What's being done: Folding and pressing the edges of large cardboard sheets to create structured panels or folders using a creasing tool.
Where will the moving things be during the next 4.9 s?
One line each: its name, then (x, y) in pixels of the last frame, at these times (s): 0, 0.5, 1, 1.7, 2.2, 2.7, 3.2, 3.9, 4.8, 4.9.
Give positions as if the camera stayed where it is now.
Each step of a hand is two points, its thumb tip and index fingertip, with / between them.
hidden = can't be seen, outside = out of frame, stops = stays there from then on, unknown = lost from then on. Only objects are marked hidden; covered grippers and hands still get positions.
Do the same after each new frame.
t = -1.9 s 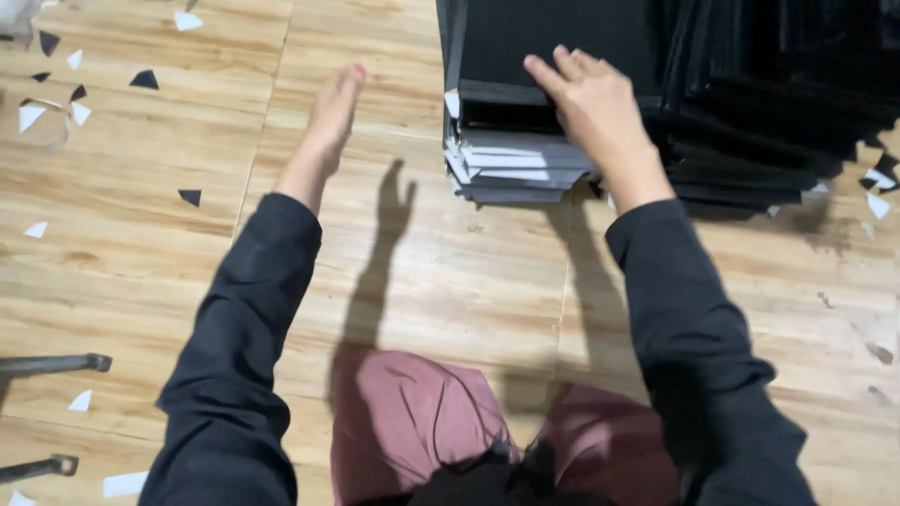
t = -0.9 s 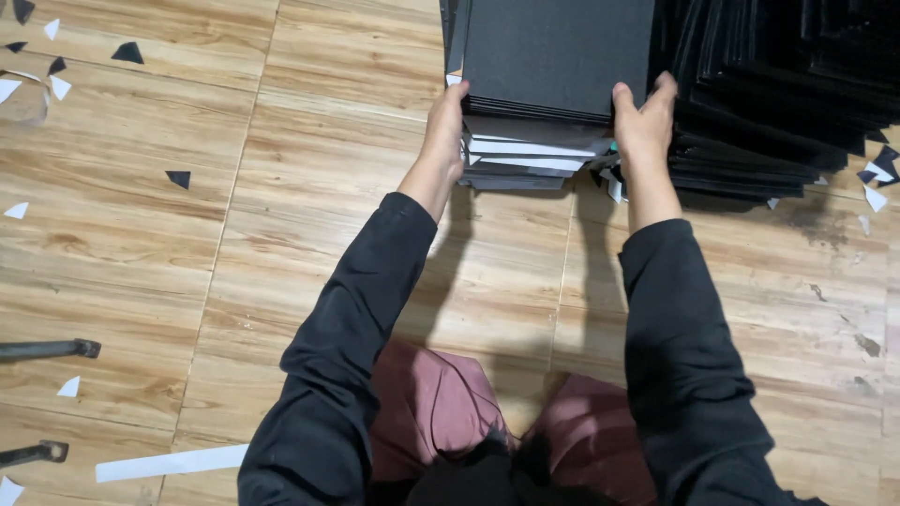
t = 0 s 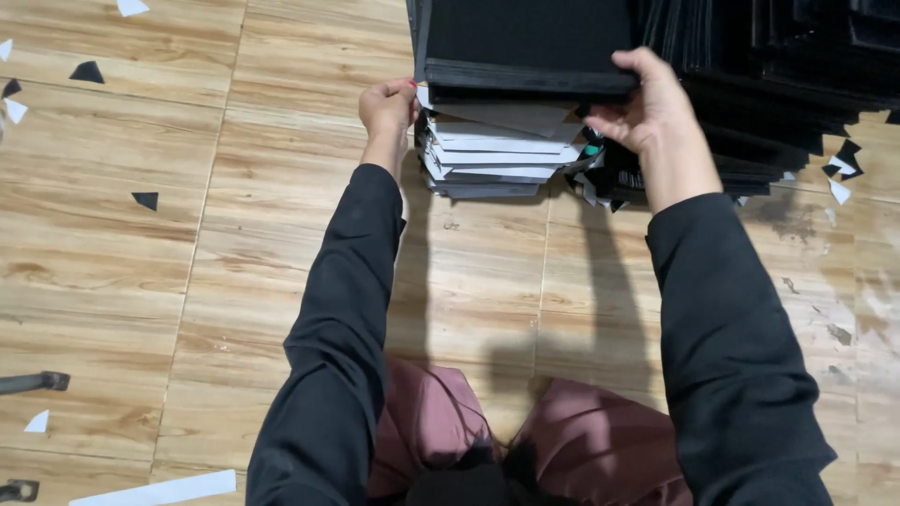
stack of black folders: (530, 35) (535, 46) (523, 85) stops
left hand: (415, 88)/(416, 81) (435, 93)/(441, 100) (532, 321)/(525, 296) (536, 356)/(521, 318) (532, 351)/(522, 312) (535, 380)/(529, 356) (514, 408)/(517, 395) (515, 415)/(519, 402) (569, 379)/(576, 376) (620, 380)/(612, 362)
right hand: (621, 54)/(617, 69) (614, 83)/(612, 81) (622, 308)/(623, 298) (713, 337)/(674, 339) (729, 340)/(700, 328) (734, 360)/(707, 347) (758, 388)/(722, 367) (825, 459)/(805, 436) outside/(881, 475) (898, 375)/outside

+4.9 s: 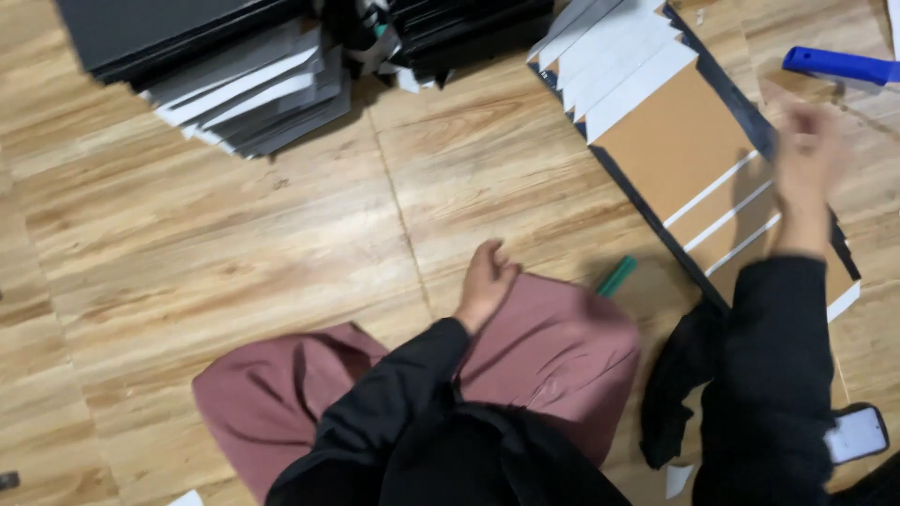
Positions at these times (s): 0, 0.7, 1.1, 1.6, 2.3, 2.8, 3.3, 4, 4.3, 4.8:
black-edged cardboard sheet: (724, 218) (723, 220) (735, 237) (648, 235) (397, 228) (319, 210) (329, 215) (278, 243) (282, 250) (256, 256)
left hand: (514, 266)/(508, 249) (647, 183)/(633, 185) (641, 195)/(628, 199) (755, 395)/(773, 384) (358, 334)/(373, 300) (313, 267)/(310, 263) (358, 259)/(313, 239) (354, 247)/(351, 214) (443, 212)/(452, 206) (398, 253)/(417, 216)
right hand: (811, 127)/(831, 105) (710, 102)/(744, 119) (745, 150)/(786, 133) unknown

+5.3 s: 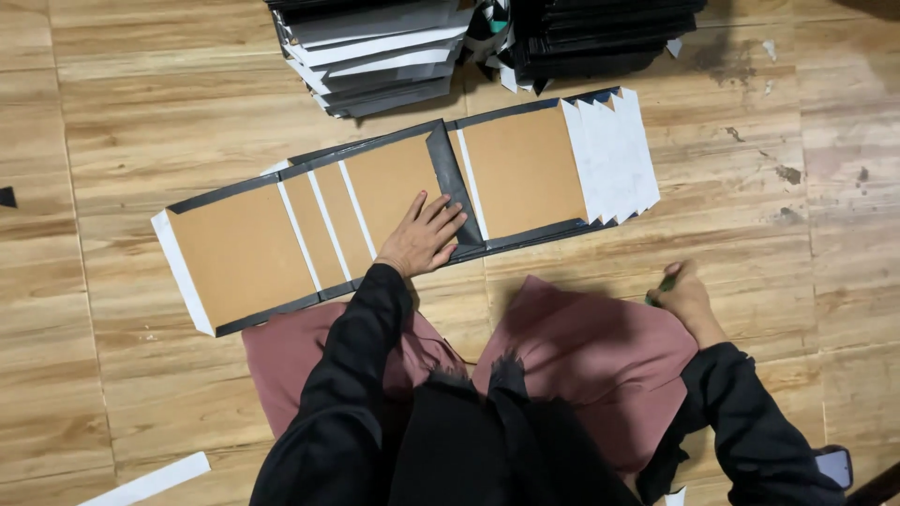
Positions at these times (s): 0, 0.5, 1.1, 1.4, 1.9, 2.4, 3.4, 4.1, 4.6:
green creasing tool: (661, 290) (467, 175) (453, 229) (515, 225) (624, 215) (557, 247) (560, 249) (561, 240) (555, 205)
black-edged cardboard sheet: (326, 225) (307, 212) (295, 215) (305, 229) (258, 247) stops
black-edged cardboard sheet: (520, 169) (520, 169) (520, 169) (520, 169) (485, 175) (457, 179) (452, 165) (453, 169) (430, 189)
left hand: (456, 247)/(468, 215) (453, 242)/(459, 217) (446, 233)/(457, 202) (450, 247)/(460, 215) (567, 229)/(588, 183) (538, 229)/(588, 174) (536, 178)/(546, 122) (542, 180)/(575, 173) (502, 227)/(521, 189)
right hand: (646, 296)/(671, 275) (477, 193)/(472, 160) (472, 242)/(462, 235) (515, 253)/(516, 226) (626, 223)/(634, 207) (544, 242)/(547, 239) (542, 238)/(549, 233) (534, 236)/(547, 237) (561, 215)/(563, 203)

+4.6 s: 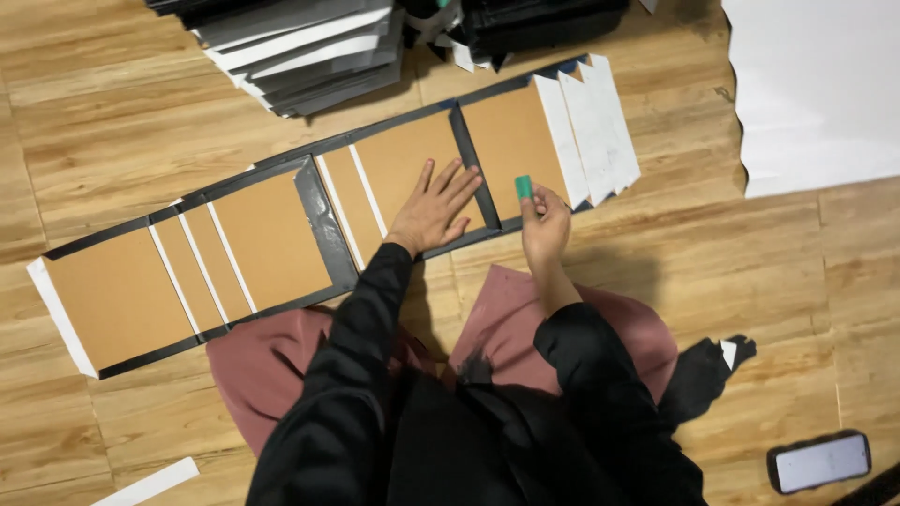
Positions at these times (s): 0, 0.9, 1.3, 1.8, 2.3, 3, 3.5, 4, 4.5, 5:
green creasing tool: (525, 190) (496, 207) (519, 214) (576, 225) (568, 227) (515, 171) (500, 142) (518, 234) (580, 235) (584, 207)
black-edged cardboard sheet: (394, 183) (393, 179) (395, 178) (246, 212) stops
black-edged cardboard sheet: (509, 141) (509, 141) (509, 141) (475, 159) (474, 150) (441, 161) (437, 156) (438, 165) (397, 171) (377, 181)
black-edged cardboard sheet: hidden hidden hidden (551, 131) (551, 131) (551, 131) (551, 131) (551, 131) (509, 151) (496, 150)
left hand: (468, 218)/(484, 176) (465, 206)/(470, 181) (468, 200)/(489, 174) (488, 179)/(512, 152) (537, 183)/(563, 178) (493, 213)/(510, 191) (495, 205)/(498, 194) (502, 197)/(521, 180) (472, 205)/(482, 191) (459, 211)/(459, 207)
right hand: (532, 199)/(534, 187) (492, 214)/(504, 201) (513, 236)/(520, 221) (571, 212)/(582, 216) (564, 211)/(571, 215) (513, 179)/(520, 158) (502, 151)/(504, 137) (517, 246)/(522, 233) (578, 207)/(580, 211) (562, 203)/(583, 201)

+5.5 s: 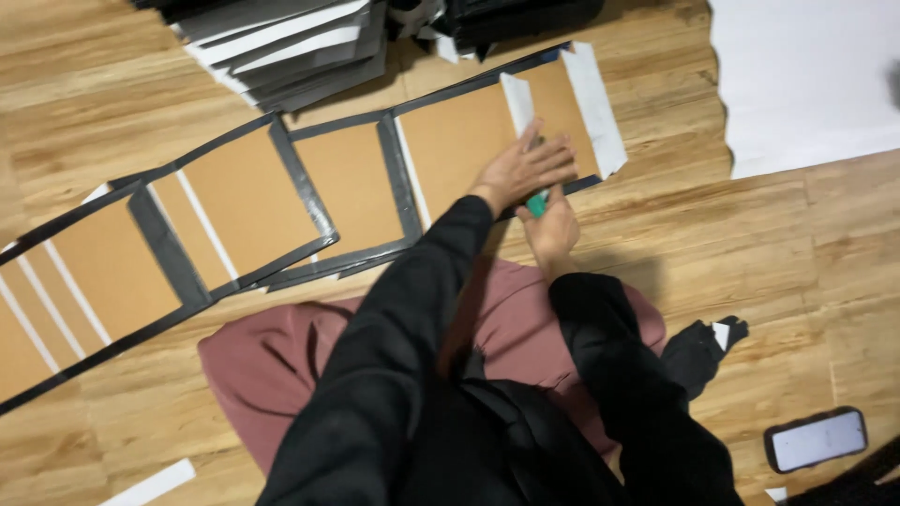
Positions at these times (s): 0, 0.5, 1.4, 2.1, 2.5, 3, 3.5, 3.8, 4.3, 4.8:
green creasing tool: (537, 204) (561, 173) (496, 192) (503, 245) (520, 286) (471, 314) (477, 279) (558, 192) (583, 193) (520, 200)
black-edged cardboard sheet: (347, 183) (347, 183) (347, 183) (347, 183) (347, 183) (347, 183) (347, 183) (347, 183) (347, 183) (309, 166)
black-edged cardboard sheet: (457, 148) (428, 152) (433, 151) (430, 165) (430, 165) (430, 165) (430, 165) (428, 158) (421, 142) (359, 157)
black-edged cardboard sheet: (561, 110) (561, 110) (561, 110) (561, 110) (561, 110) (561, 110) (561, 110) (561, 110) (524, 118) (448, 149)
left hand: (557, 164)/(587, 160) (481, 207)/(508, 167) (480, 204)/(478, 196) (387, 313)/(379, 286) (405, 310)/(392, 308) (411, 307)/(397, 302) (405, 283)/(400, 278) (476, 241)/(484, 216) (482, 220)/(495, 184) (398, 254)/(404, 215)
right hand: (522, 208)/(546, 188) (562, 177)/(551, 180) (492, 202)/(496, 187) (506, 248)/(505, 237) (498, 298)/(521, 276) (471, 332)/(478, 305) (465, 294)/(476, 275) (524, 205)/(534, 192) (571, 171)/(574, 181) (491, 204)/(513, 194)

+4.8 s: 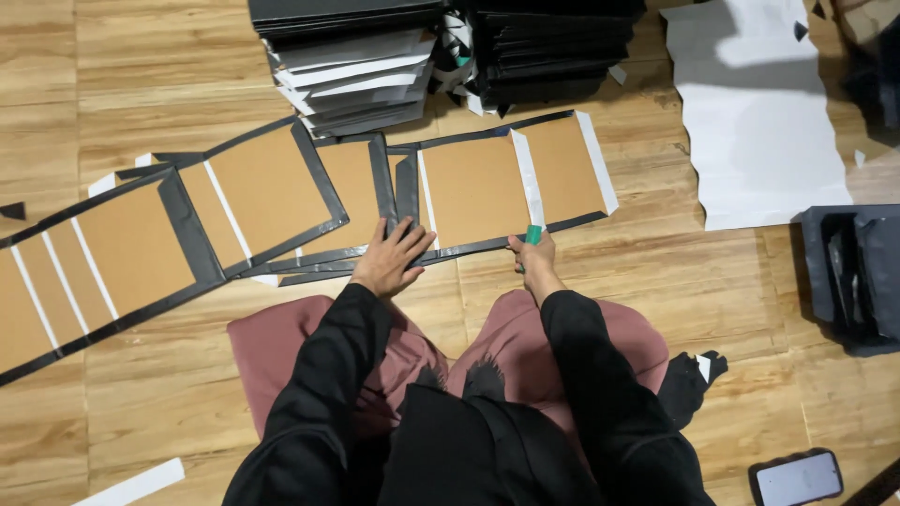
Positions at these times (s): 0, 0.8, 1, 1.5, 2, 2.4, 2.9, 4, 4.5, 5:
green creasing tool: (533, 236) (514, 221) (511, 215) (513, 193) (486, 134) (494, 198) (489, 255) (495, 296) stops
black-edged cardboard sheet: (352, 190) (325, 187) stops
black-edged cardboard sheet: (398, 186) (371, 201) (371, 201) (371, 201) (371, 201) (371, 201) (371, 201) (371, 201) hidden hidden
black-edged cardboard sheet: (471, 190) (448, 181) (442, 184) (435, 193) (434, 190) (434, 190) (428, 199) (446, 207) stops
left hand: (425, 271)/(435, 236) (506, 205)/(540, 189) (495, 210)/(513, 199) (479, 228)/(503, 201) (478, 221)/(491, 204) (479, 220)/(485, 208) (479, 221)/(482, 216) (291, 6)/outside outside outside
right hand: (507, 238)/(526, 232) (494, 236)/(518, 219) (492, 238)/(515, 217) (515, 205)/(519, 190) (487, 152)/(490, 133) (494, 213)/(493, 197) (493, 263)/(491, 248) outside/(468, 13) outside outside

